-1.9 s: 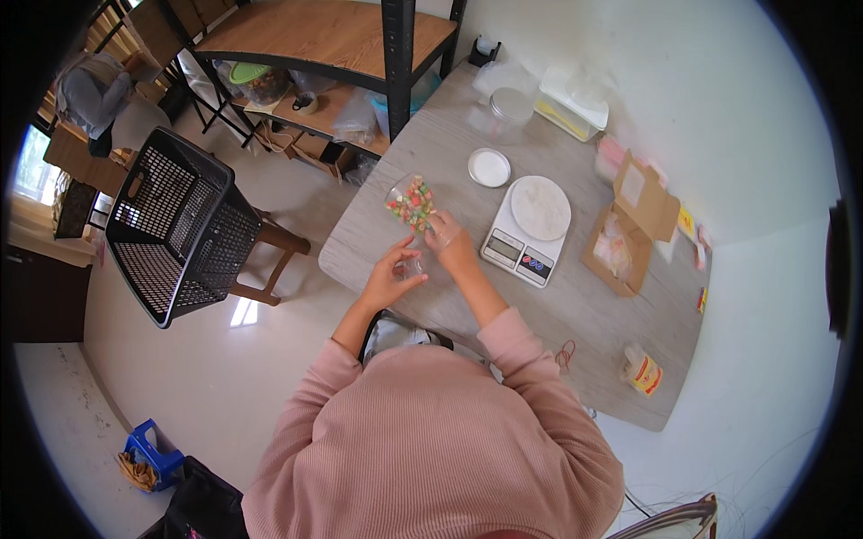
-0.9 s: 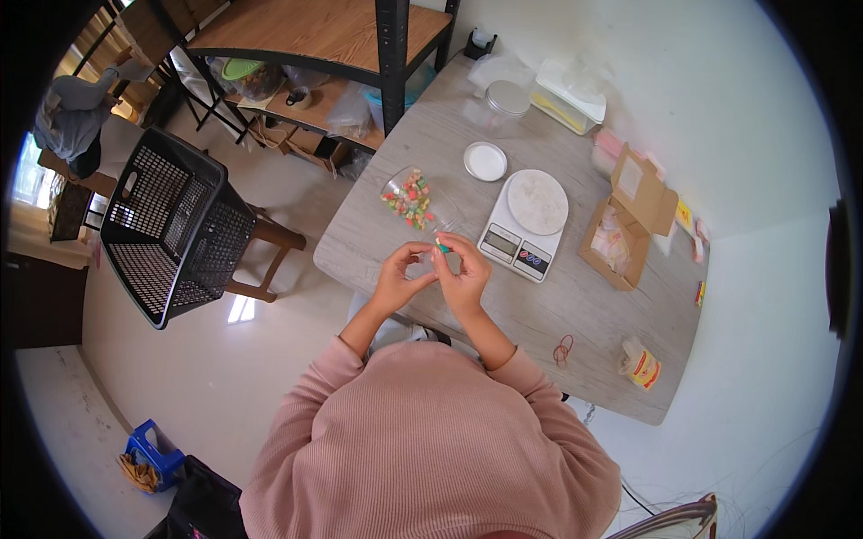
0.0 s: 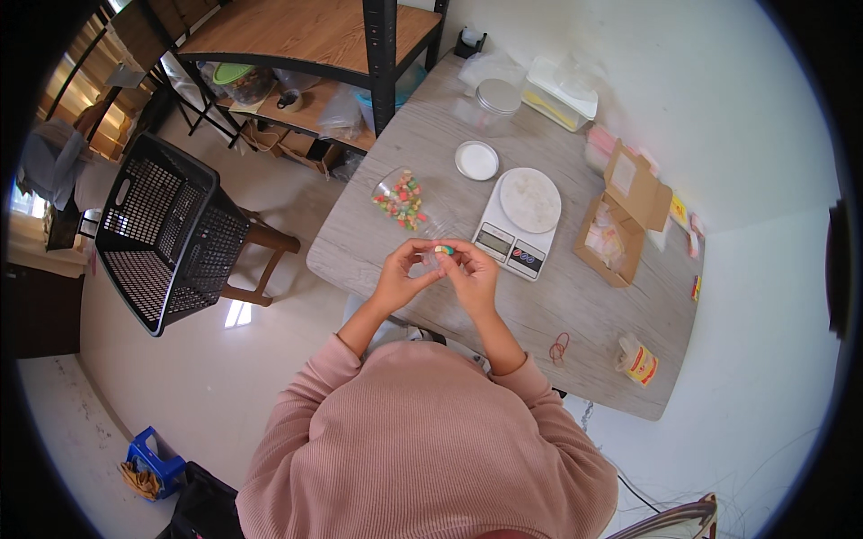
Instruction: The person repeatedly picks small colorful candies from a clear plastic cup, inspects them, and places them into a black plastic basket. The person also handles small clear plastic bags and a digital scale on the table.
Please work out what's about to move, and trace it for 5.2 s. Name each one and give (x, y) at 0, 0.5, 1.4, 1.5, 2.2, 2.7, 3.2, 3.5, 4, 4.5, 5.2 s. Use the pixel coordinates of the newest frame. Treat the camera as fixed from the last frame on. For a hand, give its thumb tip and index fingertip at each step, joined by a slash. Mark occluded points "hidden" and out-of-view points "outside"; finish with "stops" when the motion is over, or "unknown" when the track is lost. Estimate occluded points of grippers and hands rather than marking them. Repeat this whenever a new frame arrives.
small clear plastic bag: (425, 261) (430, 262) (370, 251) (382, 251) (391, 250) (396, 260) (409, 259) (408, 259) (410, 259) (389, 262) (362, 250)
left hand: (441, 274)/(435, 246) (447, 276)/(443, 247) (388, 255)/(381, 235) (398, 257)/(389, 237) (406, 259)/(400, 238) (408, 273)/(402, 246) (421, 268)/(415, 244) (424, 269)/(419, 244) (427, 271)/(421, 244) (400, 270)/(392, 247) (348, 238)/(365, 235)
right hand: (439, 258)/(439, 244) (449, 259)/(448, 245) (419, 229)/(418, 211) (417, 225)/(417, 214) (418, 226)/(417, 218) (427, 261)/(431, 250) (419, 258)/(424, 246) (419, 260)/(423, 247) (422, 271)/(422, 251) (431, 258)/(433, 248) (416, 223)/(416, 214)

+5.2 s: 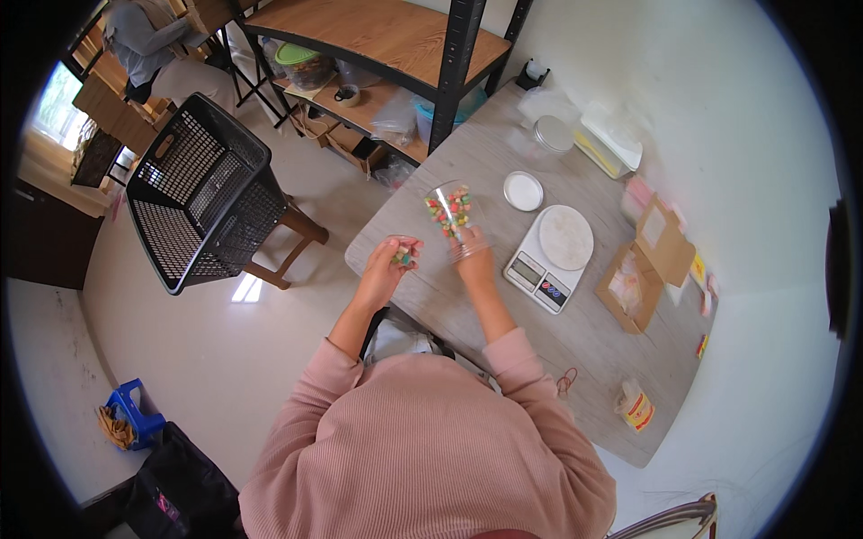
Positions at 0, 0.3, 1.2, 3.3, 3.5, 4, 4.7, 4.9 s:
small clear plastic bag: (405, 255) (393, 257) (293, 197) hidden hidden hidden hidden hidden
left hand: (394, 240)/(410, 241) (384, 244)/(394, 234) (310, 205)/(304, 176) (332, 226)/(314, 196) (381, 257)/(366, 227) (406, 273)/(396, 243) (493, 191)/(494, 176) (512, 221)/(515, 208)
right hand: (456, 239)/(457, 231) (462, 241)/(464, 236) (301, 194)/(296, 184) (401, 196)/(403, 184) (548, 228)/(553, 218) (508, 223)/(511, 213) (632, 268)/(638, 258) (632, 308)/(636, 298)

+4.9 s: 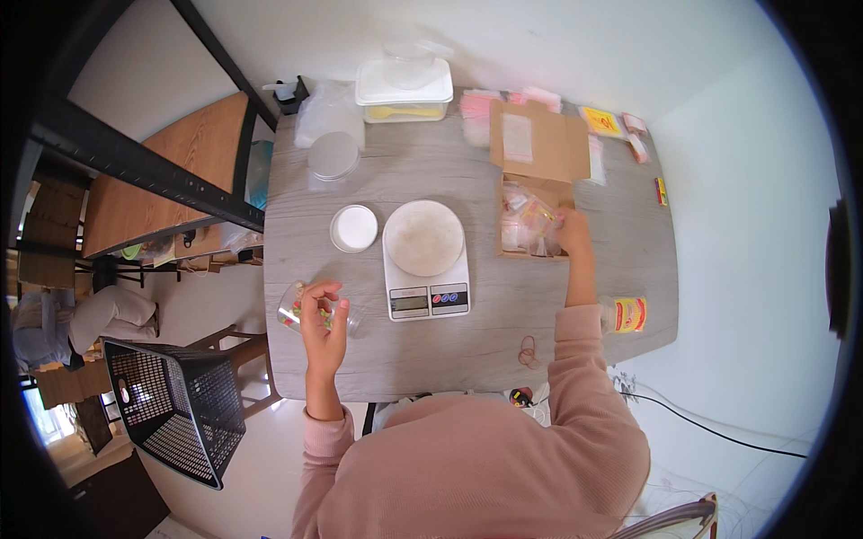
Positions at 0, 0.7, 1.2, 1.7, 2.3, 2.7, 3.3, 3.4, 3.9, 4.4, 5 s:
small clear plastic bag: hidden (472, 267) (355, 365) (385, 345) (384, 322) (394, 320) (403, 321) (403, 321) (398, 326) (323, 362) (325, 373)
bundle of small clear plastic bags: hidden hidden hidden hidden (536, 217) (535, 220) (537, 239) (537, 239) (572, 218) (367, 271) (359, 289)
left hand: (344, 300)/(337, 288) (397, 327)/(384, 305) (363, 364)/(347, 345) (384, 345)/(384, 341) (396, 329)/(382, 300) (405, 329)/(392, 300) (411, 326)/(405, 308) (411, 327)/(405, 308) (405, 330)/(392, 295) (330, 361)/(289, 335) (325, 377)/(271, 350)
right hand: (555, 224)/(553, 211) (480, 274)/(479, 260) (524, 225)/(530, 217) (549, 221)/(554, 216) (540, 213)/(544, 212) (532, 225)/(536, 218) (538, 245)/(541, 236) (537, 244)/(540, 235) (566, 219)/(571, 206) (366, 274)/(360, 253) (329, 370)/(318, 355)

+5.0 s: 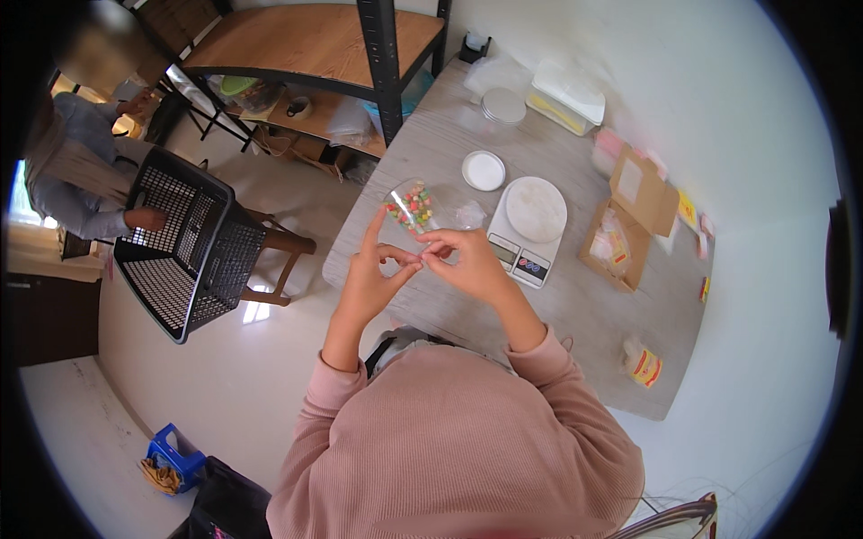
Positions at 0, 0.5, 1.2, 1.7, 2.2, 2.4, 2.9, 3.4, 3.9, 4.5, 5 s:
small clear plastic bag: (419, 259) (391, 278) (385, 276) (398, 274) (412, 278) (416, 282) (416, 283) (383, 273) (416, 272) (411, 270) (405, 272)
left hand: (415, 264)/(384, 209) (384, 276)/(385, 275) (382, 271)/(384, 274) (397, 283)/(395, 285) (417, 294)/(408, 265) (420, 297)/(411, 269) (418, 293)/(412, 275) (391, 283)/(385, 262) (423, 282)/(424, 264) (419, 280)/(419, 263) (418, 279)/(413, 258)
right hand: (425, 258)/(422, 240) (392, 277)/(399, 265) (389, 278)/(389, 252) (405, 278)/(406, 258) (419, 277)/(423, 273) (423, 282)/(422, 275) (428, 283)/(415, 278) (443, 258)/(442, 237) (429, 237)/(422, 219) (421, 236)/(423, 225) (424, 240)/(426, 227)

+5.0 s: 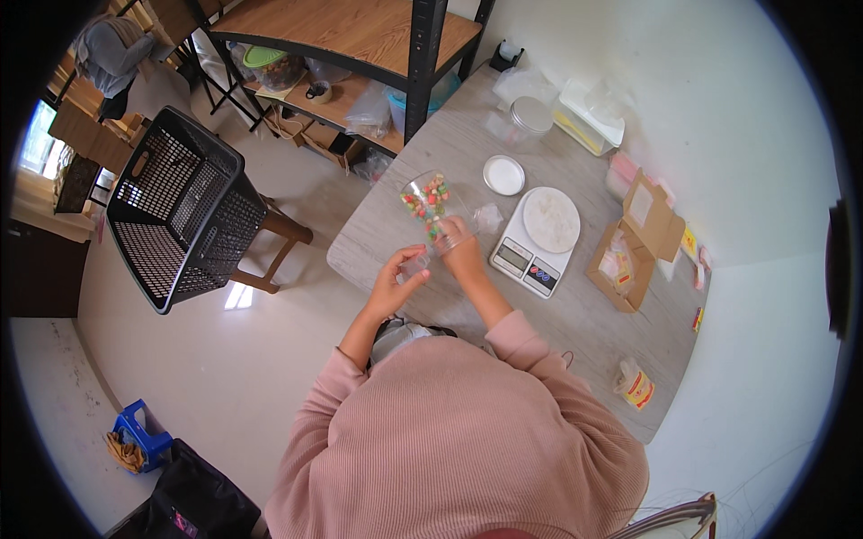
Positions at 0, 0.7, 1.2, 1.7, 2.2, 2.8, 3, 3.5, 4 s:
small clear plastic bag: (414, 267) (430, 268) (437, 262) (445, 260) (415, 264) (408, 264) (413, 263) (410, 258) (421, 260)
left hand: (427, 275)/(424, 253) (442, 278)/(440, 251) (452, 271)/(449, 241) (461, 275)/(459, 244) (423, 273)/(421, 243) (420, 274)/(416, 247) (423, 271)/(419, 247) (420, 268)/(416, 244) (435, 277)/(432, 246)
right hand: (435, 237)/(439, 224) (459, 258)/(453, 247) (461, 259)/(458, 246) (465, 251)/(469, 238) (473, 264)/(473, 252) (436, 233)/(440, 224) (437, 230)/(440, 221) (444, 239)/(442, 229) (443, 264)/(441, 253)

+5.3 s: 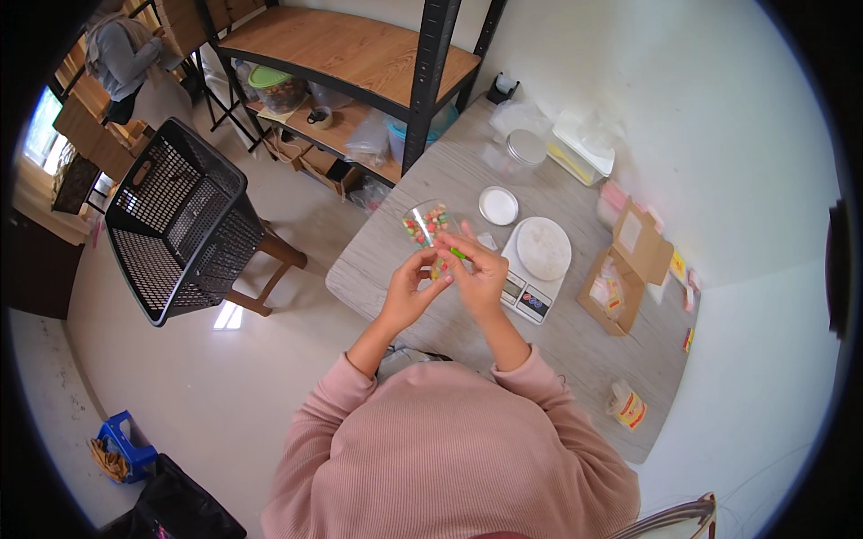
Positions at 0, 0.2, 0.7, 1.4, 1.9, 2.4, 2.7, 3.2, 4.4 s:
small clear plastic bag: (438, 268) (445, 268) (456, 268) (402, 271) (402, 274) (420, 274) (416, 262) (326, 226) (222, 224)
left hand: (450, 279)/(445, 250) (462, 276)/(456, 245) (470, 277)/(465, 245) (419, 276)/(409, 251) (410, 281)/(410, 252) (412, 273)/(412, 259) (415, 272)/(408, 249) (335, 228)/(336, 214) (159, 295)/(145, 292)
right hand: (443, 250)/(443, 233) (452, 250)/(454, 234) (464, 254)/(462, 242) (463, 273)/(462, 273) (456, 279)/(451, 278) (432, 274)/(434, 263) (429, 260)/(433, 252) (344, 227)/(349, 218) (220, 217)/(227, 218)

